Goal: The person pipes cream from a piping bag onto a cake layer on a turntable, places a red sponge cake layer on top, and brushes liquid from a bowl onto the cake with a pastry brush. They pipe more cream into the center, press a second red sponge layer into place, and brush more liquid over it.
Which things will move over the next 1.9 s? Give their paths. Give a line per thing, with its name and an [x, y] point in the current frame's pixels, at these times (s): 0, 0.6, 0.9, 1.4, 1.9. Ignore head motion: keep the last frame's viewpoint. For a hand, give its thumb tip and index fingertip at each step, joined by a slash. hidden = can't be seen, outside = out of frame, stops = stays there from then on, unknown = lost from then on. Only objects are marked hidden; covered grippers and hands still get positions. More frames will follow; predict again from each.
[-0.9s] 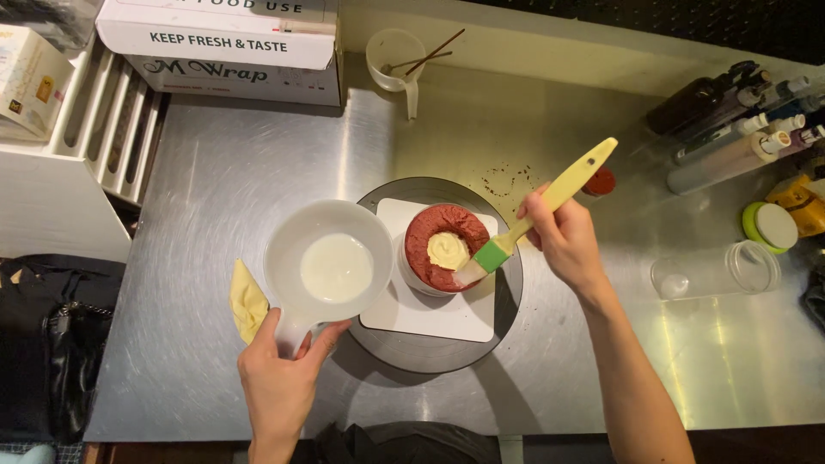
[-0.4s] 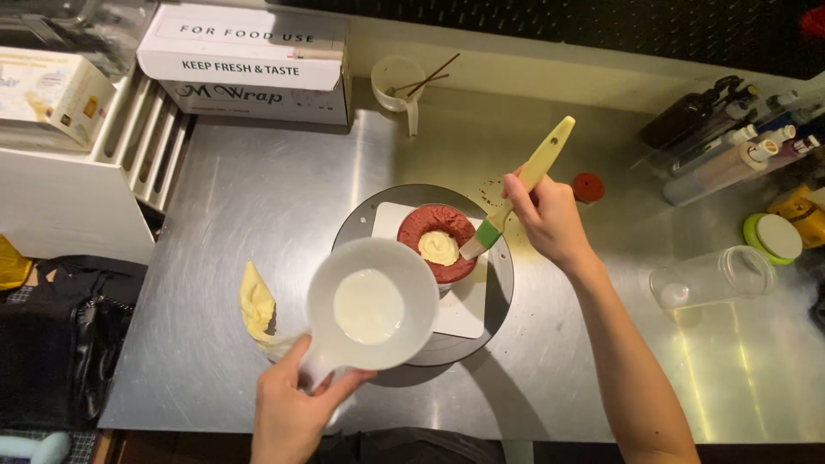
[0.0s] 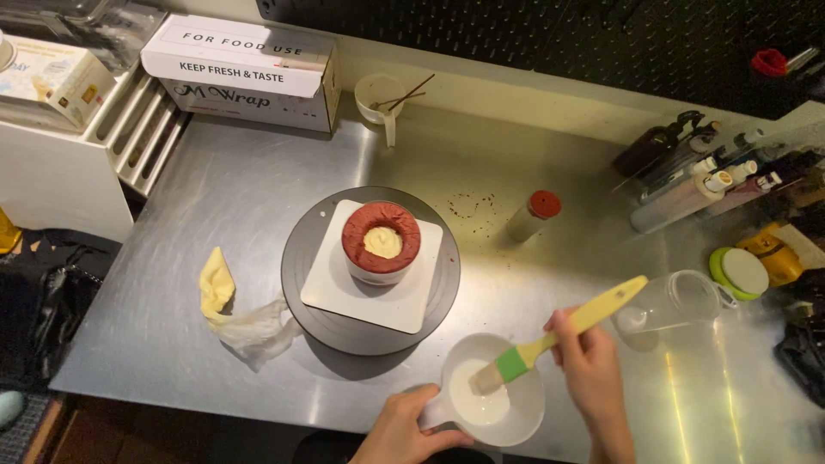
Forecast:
white plastic bowl with handle: [491, 389] [548, 359] stops
yellow and green pastry brush: [557, 335] [577, 356] [585, 358] stops
left hand: [466, 438]/[447, 404] [527, 399]/[509, 373] [422, 372]/[412, 363] [382, 297]/[367, 258] [393, 301]/[368, 275]
right hand: [563, 317]/[550, 330] [574, 360]/[571, 353] [597, 364]/[592, 350] [416, 282]/[407, 269] [403, 295]/[400, 277]

